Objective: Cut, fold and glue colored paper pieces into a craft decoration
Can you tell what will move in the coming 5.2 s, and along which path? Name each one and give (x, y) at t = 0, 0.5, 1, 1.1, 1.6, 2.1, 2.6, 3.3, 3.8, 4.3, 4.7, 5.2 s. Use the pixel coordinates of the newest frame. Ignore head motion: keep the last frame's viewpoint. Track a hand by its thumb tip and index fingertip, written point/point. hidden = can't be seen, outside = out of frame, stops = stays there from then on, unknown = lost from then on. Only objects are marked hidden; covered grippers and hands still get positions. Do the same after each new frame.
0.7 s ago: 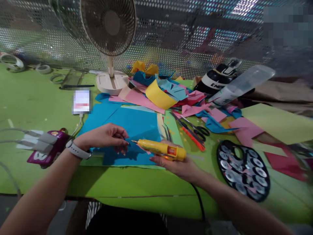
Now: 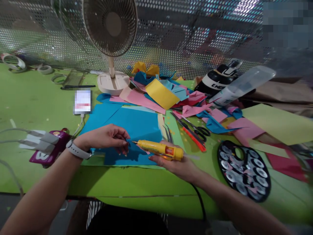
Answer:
blue paper cutout: (137, 138) (137, 138) (137, 138) (138, 138) (137, 138) (139, 141) (145, 134) stops
yellow hot glue gun: (161, 149) (161, 149) (160, 149) (160, 149) (159, 150) (182, 149) (246, 152) (245, 158) stops
metal tweezers: (168, 133) (168, 133) (168, 133) (168, 133) (168, 133) (168, 133) (168, 133) (171, 131) (205, 113) (201, 113) (192, 114) (191, 116)
left hand: (131, 146)/(130, 144) (132, 147)/(130, 145) (131, 147)/(130, 146) (131, 147)/(130, 145) (131, 146)/(130, 145) (132, 145)/(129, 143) (130, 139)/(127, 137) stops
right hand: (150, 158)/(159, 157) (150, 158)/(161, 158) (149, 158)/(162, 158) (149, 158)/(162, 158) (149, 158)/(161, 158) (162, 154)/(172, 155) (238, 157)/(247, 149) (173, 138)/(177, 141) (199, 110)/(202, 108) (190, 112)/(187, 118) (181, 112)/(178, 112) (181, 112)/(177, 112)

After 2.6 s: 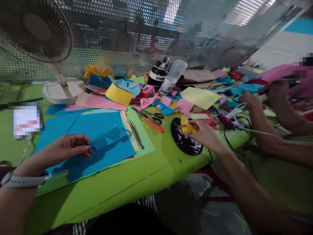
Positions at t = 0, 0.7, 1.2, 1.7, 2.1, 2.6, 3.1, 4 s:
metal tweezers: (136, 134) (133, 127) (150, 105) (150, 106) (145, 108) (145, 110) (143, 111) (129, 145)
left hand: (92, 148)/(91, 147) (92, 147)/(92, 147) (93, 147)/(94, 147) (94, 146)/(93, 147) (95, 145)/(95, 148) (94, 146)/(95, 148) (94, 146)/(94, 148) (104, 146)/(108, 147)
right hand: (183, 131)/(187, 123) (136, 133)/(140, 134) (145, 104)/(147, 102) (142, 107)/(142, 112) (137, 109)/(135, 109) (136, 109)/(134, 109) (136, 111)/(134, 111) (123, 146)/(110, 144)

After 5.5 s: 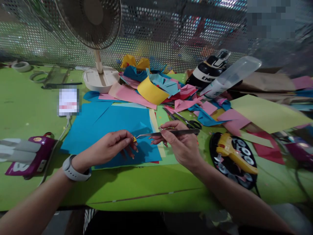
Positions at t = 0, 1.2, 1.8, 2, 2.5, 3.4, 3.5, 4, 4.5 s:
blue paper cutout: (143, 140) (144, 163) (140, 158) (138, 151) (145, 141) (146, 132) (147, 133) (140, 131) (136, 128)
metal tweezers: (169, 133) (161, 139) (164, 135) (168, 123) (168, 129) (154, 126) stops
black-handled scissors: (189, 123) (189, 123) (189, 123) (189, 123) (189, 123) (189, 123) (190, 120) (203, 116) (161, 145)
tiny yellow paper square: (134, 139) (130, 160) (133, 149) (141, 128) (136, 135) (130, 127) (130, 128) (129, 127) (128, 126)
left hand: (134, 139)/(135, 145) (131, 168)/(128, 161) (127, 162)/(123, 156) (124, 154)/(119, 151) (132, 133)/(132, 137) (131, 127)/(128, 131) (132, 128)/(129, 132) (129, 127)/(129, 130) (127, 127)/(128, 130)
right hand: (162, 132)/(162, 129) (153, 141)/(156, 137) (158, 133)/(162, 130) (163, 119)/(167, 118) (167, 125)/(168, 123) (200, 120)/(198, 117) (194, 125)/(195, 121) (202, 122)/(203, 121) (155, 153)/(161, 146)

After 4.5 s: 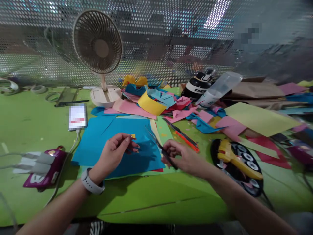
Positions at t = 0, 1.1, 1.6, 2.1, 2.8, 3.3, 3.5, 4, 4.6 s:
blue paper cutout: (141, 138) (144, 131) (140, 125) stops
black-handled scissors: (164, 153) hidden (201, 129) stops
yellow paper strip: (151, 105) (152, 104) (174, 120) (136, 153) (148, 154) (150, 150) (144, 151) (143, 152) (142, 148)
left hand: (133, 137)/(134, 140) (153, 152)/(156, 136) (127, 142)/(131, 125) (132, 144)/(137, 133) (140, 168)/(143, 158) (142, 171)/(148, 160) (144, 177)/(148, 166) (142, 167)/(146, 155) (138, 160)/(136, 162)
right hand: (160, 160)/(165, 155) (159, 109)/(161, 107) (168, 127)/(165, 126) (143, 171)/(140, 166) (149, 174)/(144, 168) (147, 174)/(143, 167) (145, 168)/(144, 165) (147, 167)/(143, 165) (148, 159)/(151, 161)

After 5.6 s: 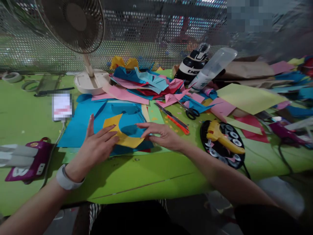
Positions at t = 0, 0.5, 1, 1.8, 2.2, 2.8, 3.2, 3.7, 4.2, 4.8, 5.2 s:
yellow paper strip: (124, 136) (123, 134) (125, 135) (123, 135) (121, 136) (118, 137) stops
left hand: (114, 143)/(121, 142) (118, 143)/(118, 144) (118, 142)/(115, 144) (111, 141)/(105, 145) (105, 143)/(99, 147) (144, 165)/(137, 136) (142, 165)/(136, 135) (144, 165)/(137, 135) (144, 165)/(137, 136) stops
right hand: (145, 138)/(142, 141) (140, 141)/(135, 140) (135, 139)/(139, 141) (136, 138)/(143, 140) (136, 138)/(143, 140) (137, 139)/(140, 139) (136, 139)/(138, 139) (138, 138)/(141, 140) (137, 137)/(142, 139) (138, 135)/(144, 138) (137, 152)/(138, 135)

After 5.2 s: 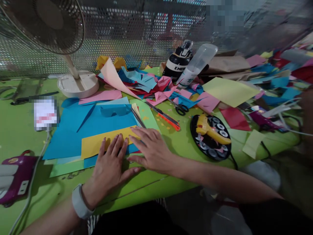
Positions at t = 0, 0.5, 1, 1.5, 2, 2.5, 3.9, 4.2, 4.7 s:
yellow paper strip: (109, 140) (110, 140) (110, 141) (111, 141) (111, 142) (112, 141) (117, 144) (117, 143) (119, 143)
left hand: (139, 170)/(130, 141) (139, 170)/(129, 141) (139, 171)/(129, 142) (136, 176)/(129, 142) (134, 176)/(128, 142) (122, 172)/(116, 140) (89, 160)/(86, 165) (104, 156)/(101, 152) (107, 155)/(102, 158)
right hand: (130, 156)/(130, 138) (131, 165)/(129, 140) (134, 165)/(133, 139) (131, 170)/(128, 143) (131, 171)/(127, 144) unknown

